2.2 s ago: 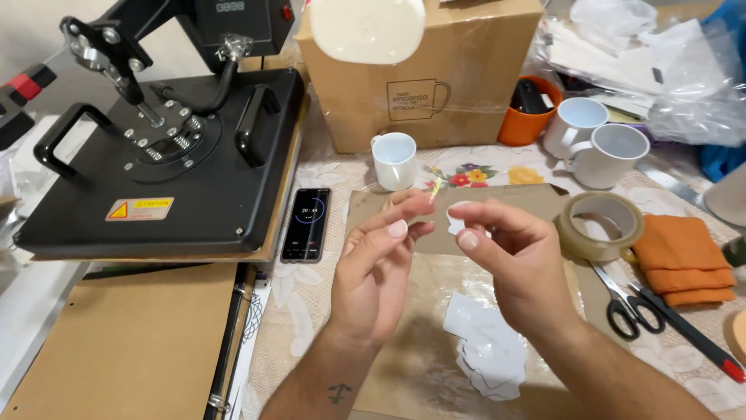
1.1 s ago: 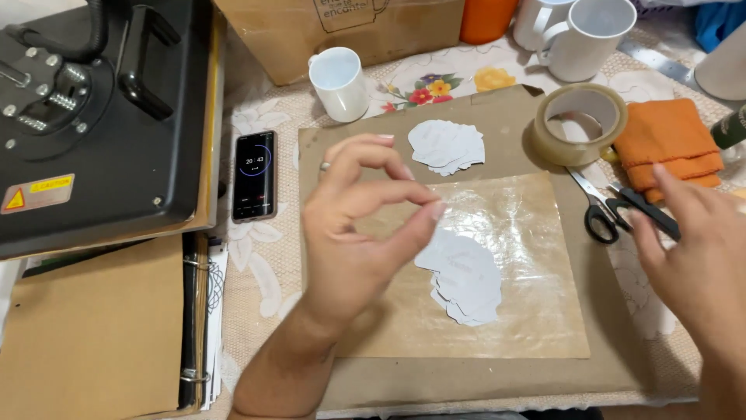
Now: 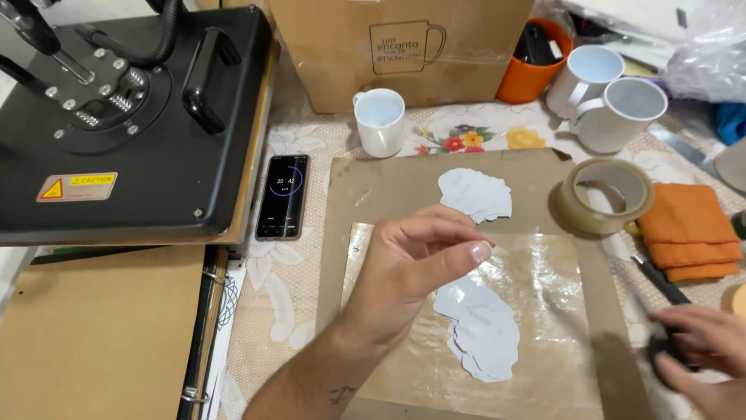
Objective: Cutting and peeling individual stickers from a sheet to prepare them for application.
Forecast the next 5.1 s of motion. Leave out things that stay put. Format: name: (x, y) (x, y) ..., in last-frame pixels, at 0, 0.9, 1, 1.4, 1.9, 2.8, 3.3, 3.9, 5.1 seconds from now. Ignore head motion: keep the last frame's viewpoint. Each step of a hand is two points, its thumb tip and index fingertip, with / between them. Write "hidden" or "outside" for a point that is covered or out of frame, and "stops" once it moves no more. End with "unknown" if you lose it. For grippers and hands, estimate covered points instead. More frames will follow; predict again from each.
black-handled scissors: (653, 331) (531, 324) (532, 324) (545, 290) (537, 294) (561, 297) stops
curved white paper sticker: hidden hidden hidden hidden hidden (452, 185) (462, 184) (466, 187) (522, 248)
strip of clear tape: (491, 244) (510, 243) (510, 242) (411, 120) (463, 139) (217, 162) (306, 145) (339, 147) (482, 177)
left hand: (486, 254)/(484, 246) (498, 253)/(510, 250) (497, 253)/(510, 249) (477, 241)/(405, 129) (487, 238)/(456, 145) (332, 257)/(206, 179) (382, 249)/(298, 158) (396, 248)/(325, 157) (508, 279)/(495, 210)
right hand: (660, 358)/(661, 317) (493, 355)/(508, 317) (492, 352)/(510, 319) (540, 279)/(550, 281) (542, 279)/(551, 276) (462, 193)/(451, 172) (478, 169)/(484, 170) (461, 207)/(463, 162) (547, 250)/(533, 236)

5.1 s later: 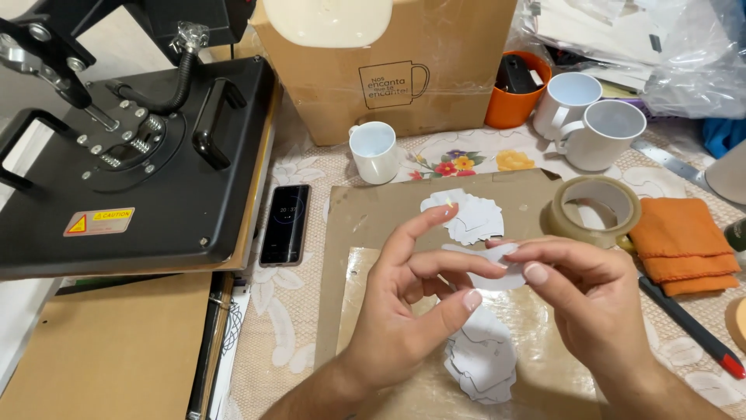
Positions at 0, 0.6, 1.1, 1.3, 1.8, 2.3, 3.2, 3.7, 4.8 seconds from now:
curved white paper sticker: (491, 267) (497, 268) (487, 261) (490, 265) (490, 276) (488, 276) (463, 328) hidden hidden
small oblong white paper sticker: hidden hidden hidden hidden hidden (450, 202) (443, 207) (439, 197) (502, 298)
strip of clear tape: (451, 203) (437, 199) (431, 186) (437, 189) (443, 202) (435, 199) (418, 230) (386, 228) (511, 276)
left hand: (478, 297)/(465, 233) (475, 289)/(434, 204) (463, 268)/(426, 190) (467, 272)/(434, 194) (474, 290)/(436, 206) (468, 286)/(429, 205) (407, 263)/(407, 238) (373, 263)/(377, 238) (486, 285)/(504, 273)
right hand: (526, 270)/(512, 257) (524, 263)/(526, 274) (535, 282)/(530, 287) (512, 298)/(516, 306) (509, 285)/(511, 289) (516, 267)/(524, 250) (452, 213)/(452, 193) (443, 213)/(446, 203) (515, 289)/(522, 284)

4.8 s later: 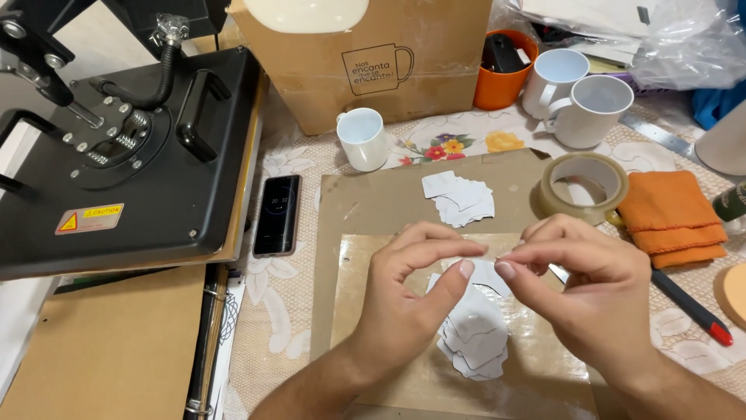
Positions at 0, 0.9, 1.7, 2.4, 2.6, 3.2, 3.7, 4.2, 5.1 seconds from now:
black-handled scissors: (561, 274) (561, 274) (586, 310) (509, 347) (496, 337) (500, 329) (515, 297) (513, 304) (580, 291)
strip of clear tape: (492, 253) (459, 245) (485, 269) (508, 284) (499, 274) (495, 268) (416, 165) (440, 181) (471, 203)
left hand: (467, 263)/(484, 250) (457, 250)/(452, 248) (478, 277)/(477, 273) (488, 290)/(497, 286) (482, 278)/(495, 272) (479, 273)/(491, 269) (458, 251)/(414, 170) (460, 250)/(439, 184) (494, 282)/(471, 210)
right hand: (498, 267)/(504, 261) (587, 286)/(592, 244) (604, 327)/(598, 298) (484, 397)/(516, 370) (475, 386)/(514, 370) (474, 374)/(513, 365) (517, 289)/(540, 295) (516, 305)/(541, 298) (511, 286)/(506, 275)

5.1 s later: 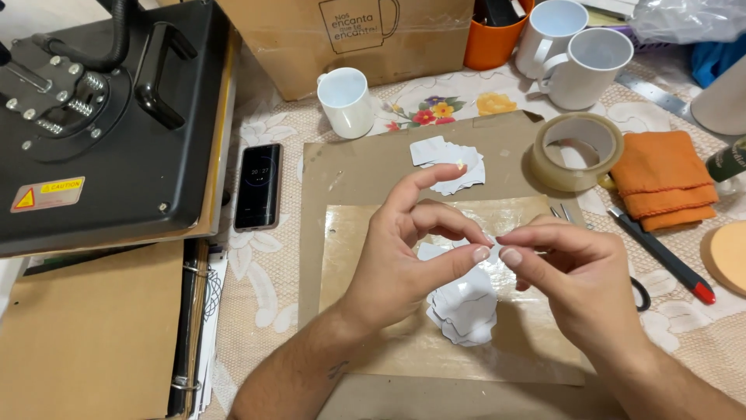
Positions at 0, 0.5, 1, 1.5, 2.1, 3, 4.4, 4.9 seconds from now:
small oblong white paper sticker: (494, 259) (474, 242) (472, 234) (465, 237) (476, 206) (469, 183) (472, 208) (473, 210)
strip of clear tape: (463, 167) (402, 123) (411, 125) (406, 120) (401, 119) (388, 121) (400, 133) (396, 135)
left hand: (487, 251)/(463, 175) (438, 206)/(397, 133) (444, 212)/(405, 135) (441, 212)/(402, 131) (438, 210)/(396, 128) (428, 196)/(383, 126) (451, 231)/(398, 143) (449, 234)/(393, 146)
right hand: (504, 254)/(498, 243) (483, 267)/(488, 198) (480, 255)/(478, 190) (485, 245)/(465, 195) (491, 216)/(492, 161) (483, 189)/(499, 162) (488, 217)/(494, 221) (490, 207)/(506, 186)

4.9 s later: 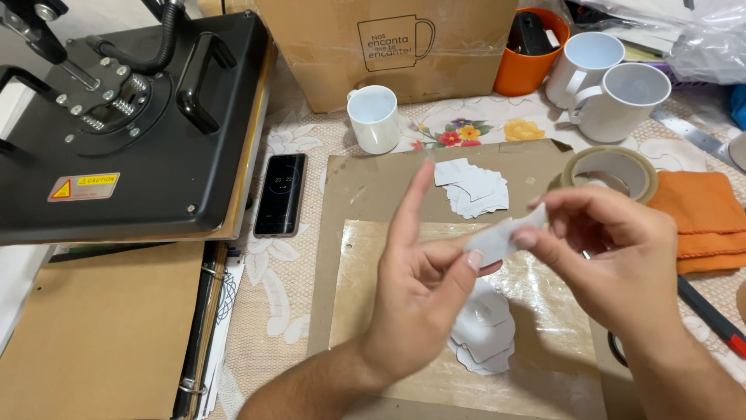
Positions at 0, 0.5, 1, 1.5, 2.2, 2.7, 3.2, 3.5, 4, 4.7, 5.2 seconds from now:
small oblong white paper sticker: (505, 238) (491, 323) (503, 319) (503, 319) hidden hidden hidden hidden hidden hidden hidden
rectangular white paper sticker: (451, 171) (451, 171) (451, 171) (451, 171) (454, 171) (500, 224) (515, 249) (535, 262) (522, 257) (499, 251) (471, 248)
strip of clear tape: (430, 157) (468, 178) (506, 217) (514, 226) (565, 213) (522, 233) hidden hidden hidden hidden hidden
left hand: (477, 260)/(425, 168) (471, 243)/(464, 186) (473, 258)/(493, 224) (475, 242)/(501, 225) (447, 187)/(444, 125) (487, 245)/(446, 194) (513, 290)/(479, 293) (518, 300)/(533, 366) (522, 333)/(417, 206) (485, 263)/(423, 170) (488, 255)/(420, 156)
right hand: (517, 235)/(535, 215) (492, 314)/(510, 316) (527, 231)/(511, 206) (525, 234)/(530, 239) (584, 223)/(586, 227) (517, 245)/(526, 254) (524, 259)/(534, 263) (532, 271)/(550, 274) (532, 270)/(542, 273) (526, 243)/(524, 253) (493, 233)/(495, 254)

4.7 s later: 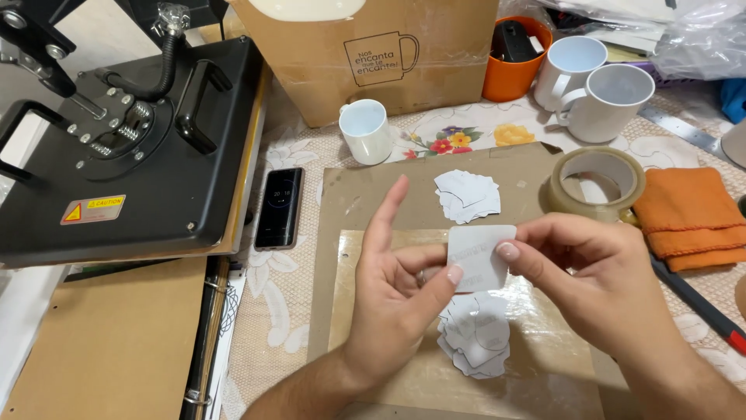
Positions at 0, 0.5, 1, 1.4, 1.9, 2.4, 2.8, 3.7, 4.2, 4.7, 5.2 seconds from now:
black-handled scissors: (651, 335) (651, 335) (651, 335) (651, 335) (651, 335) (651, 335) (651, 335) (651, 335) (651, 335) (619, 324) (513, 387)
rectangular white paper sticker: (479, 258) (456, 255) (459, 292) (459, 292) (459, 292) (459, 292) (459, 292) (459, 292) (459, 292) (459, 292) hidden
small piece of clear tape: hidden hidden hidden hidden (378, 102) (373, 99) (377, 89) (491, 239) (456, 240) (457, 256) (496, 310)
left hand: (458, 270)/(400, 182) (466, 261)/(400, 168) (385, 233)/(388, 227) (383, 238)/(386, 233) (380, 235)/(384, 224) (356, 102)/(357, 108) (364, 101)/(367, 104) (475, 246)/(476, 234) (451, 241)/(447, 238) (455, 263)/(448, 259) (478, 310)/(483, 308)
right hand: (503, 249)/(503, 259) (474, 240)/(478, 260) (412, 135)/(417, 139) (392, 103)/(402, 111) (378, 104)/(383, 94) (389, 98)/(386, 94) (383, 90)/(382, 90) (549, 229)/(514, 236) (614, 289)/(625, 233) (624, 359)/(636, 328) outside/(507, 394)

